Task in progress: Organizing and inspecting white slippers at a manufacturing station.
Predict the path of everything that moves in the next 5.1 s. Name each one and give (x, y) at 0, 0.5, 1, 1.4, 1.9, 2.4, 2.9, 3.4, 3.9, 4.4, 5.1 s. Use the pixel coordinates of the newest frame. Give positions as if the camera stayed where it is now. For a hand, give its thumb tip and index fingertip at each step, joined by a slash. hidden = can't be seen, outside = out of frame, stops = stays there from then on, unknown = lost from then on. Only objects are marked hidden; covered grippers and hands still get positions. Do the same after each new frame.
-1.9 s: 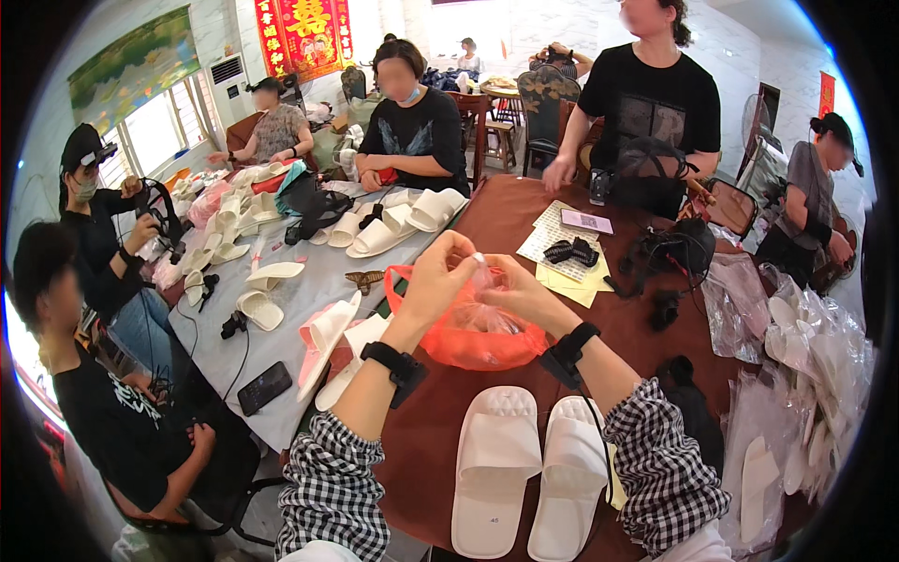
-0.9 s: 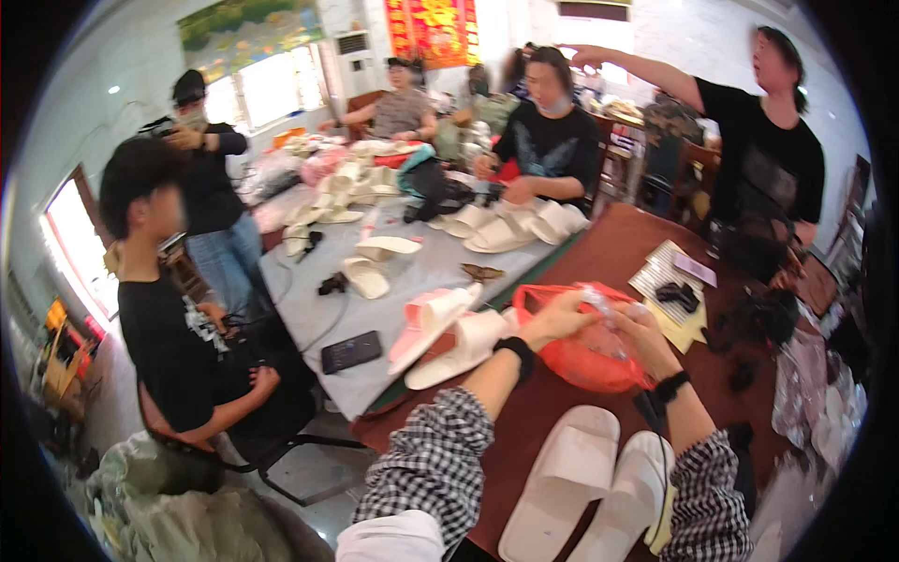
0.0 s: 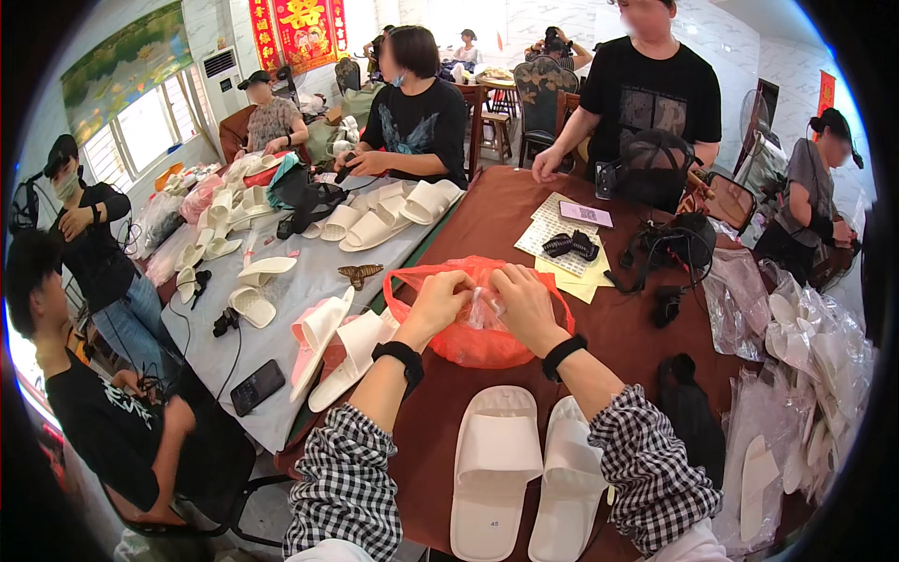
red plastic bag: (480, 326) (476, 311) (474, 318) (481, 321) (484, 280) (346, 258) (209, 308) (196, 328) (200, 324) (267, 246) (331, 218)
left hand: (472, 296)/(476, 291) (414, 266)/(389, 222) (510, 264)/(493, 201) (501, 260)/(482, 211) (504, 174)/(497, 140) (332, 31)/(341, 12) (109, 126)/(139, 105) (125, 181)/(140, 160) (143, 193)/(155, 180) (246, 141)/(248, 144) (314, 141)/(319, 142)
right hand: (491, 299)/(496, 287) (551, 317)/(551, 263) (515, 236)/(501, 227) (510, 266)/(503, 242) (721, 382)/(693, 387) (730, 464)/(709, 467) (763, 473)/(745, 478) (758, 459)/(744, 465) (736, 448)/(723, 454) (725, 427)/(708, 433) (705, 401)/(692, 407)

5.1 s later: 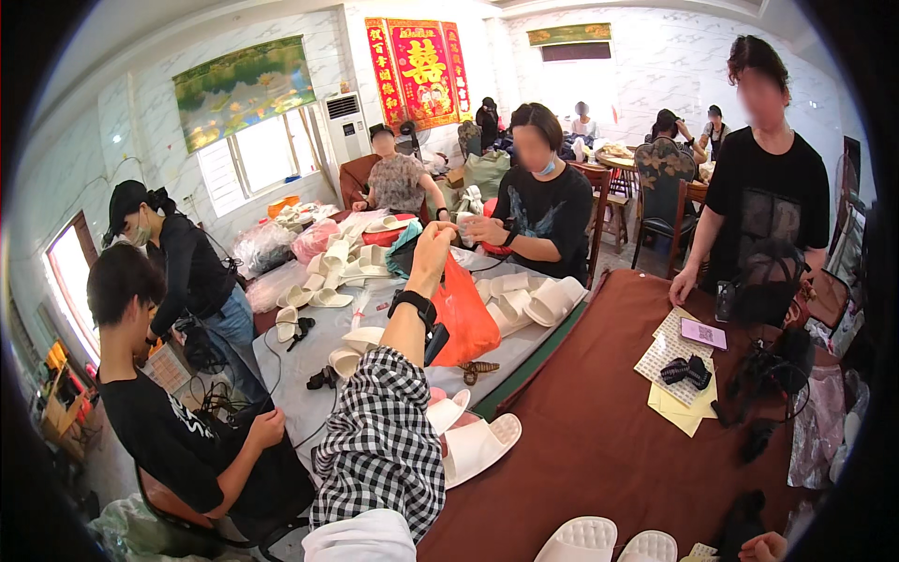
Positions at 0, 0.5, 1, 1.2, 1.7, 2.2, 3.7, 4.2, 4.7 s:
red plastic bag: (461, 316) (458, 317) (465, 312) (464, 309) (473, 303) (475, 313) (462, 235) stops
left hand: (451, 231)/(456, 231) (451, 232)/(453, 231) (451, 230)/(451, 230) (442, 226)/(442, 227) (445, 228)/(448, 227) (439, 228)/(445, 228) (453, 221)/(458, 209) unknown

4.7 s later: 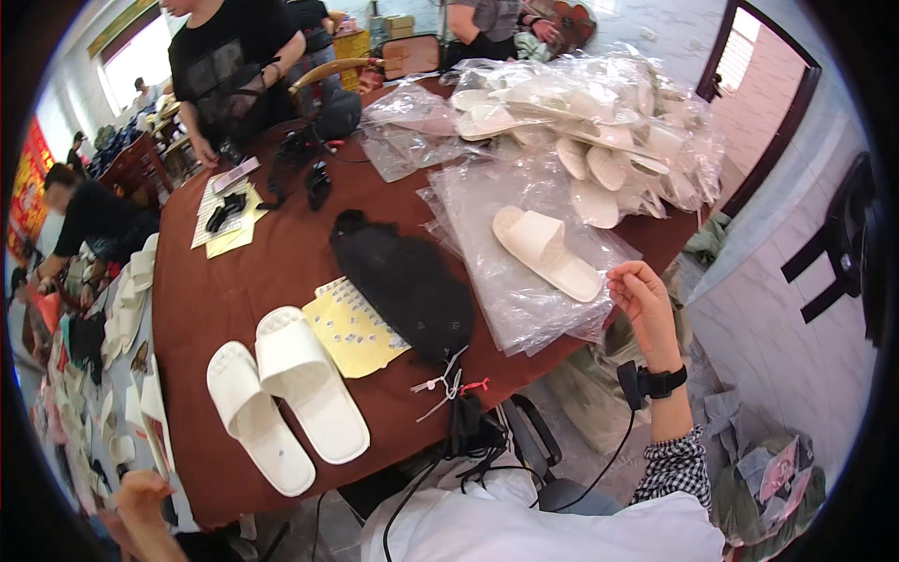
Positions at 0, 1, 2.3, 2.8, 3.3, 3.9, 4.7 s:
single cream slipper: (545, 253) (545, 253) (556, 249) (526, 256) (538, 253) stops
left hand: (115, 483)/(146, 478) (488, 352)/(477, 335) (576, 325)/(584, 326) (513, 332)/(510, 316) (533, 369)/(510, 326) (544, 356)/(549, 322) (558, 351)/(555, 305)
right hand: (634, 270)/(617, 271) (621, 274)/(618, 268) (601, 241)/(612, 235) (587, 256)/(596, 242) (543, 189)/(550, 189) (552, 203)/(535, 189) (559, 266)/(541, 252)

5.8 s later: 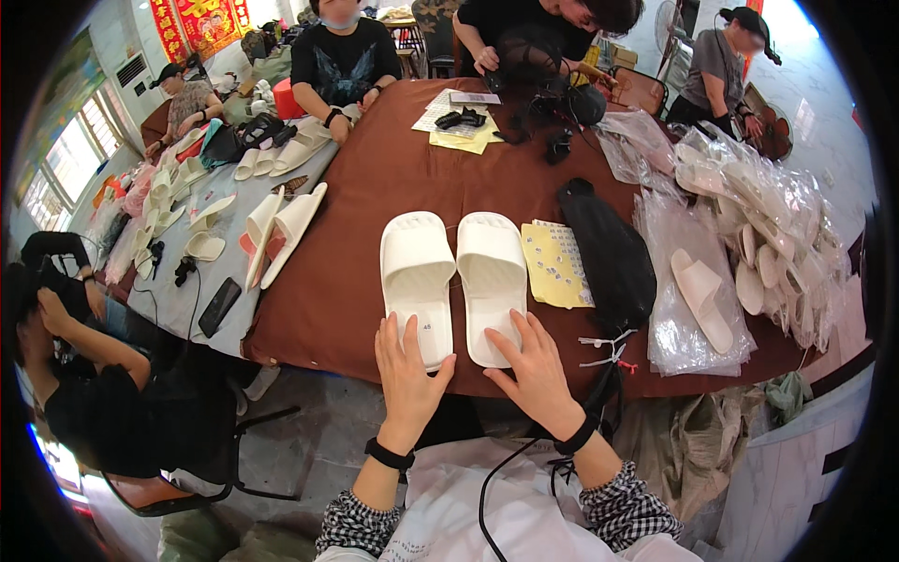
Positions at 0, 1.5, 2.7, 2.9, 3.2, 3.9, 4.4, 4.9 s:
white slipper with size sticker: (417, 285) (406, 278) stops
plain white slipper: (493, 285) (478, 279) (482, 275) (482, 272) stops
left hand: (449, 358)/(412, 318) (436, 342)/(398, 303) (434, 358)/(395, 307) (435, 356)/(400, 306) (428, 347)/(395, 311) (426, 340)/(411, 307) stops
right hand: (492, 372)/(493, 332) (563, 377)/(559, 345) (477, 371)/(467, 338) (489, 365)/(472, 339) (487, 356)/(472, 329) (481, 352)/(471, 320) (473, 359)/(454, 329) (472, 362)/(459, 336)

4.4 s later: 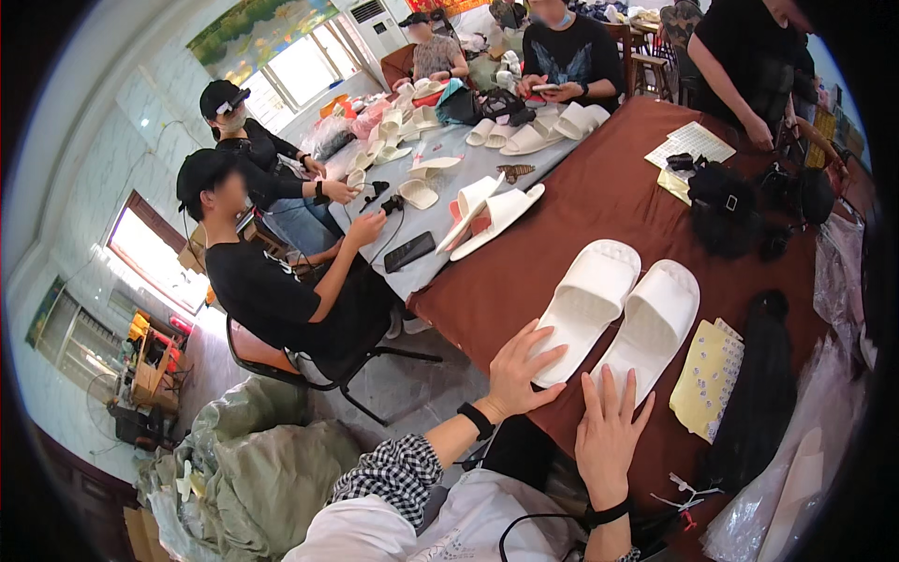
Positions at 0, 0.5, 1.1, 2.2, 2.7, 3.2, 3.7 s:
left hand: (561, 381)/(566, 348) (563, 380)/(564, 345) (585, 390)/(580, 353) (661, 463)/(693, 427) stops
right hand: (588, 419)/(589, 384) (584, 421)/(588, 393) (598, 427)/(599, 402) (731, 430)/(741, 413) (762, 427)/(762, 415) (743, 416)/(744, 405) (726, 402)/(731, 394)

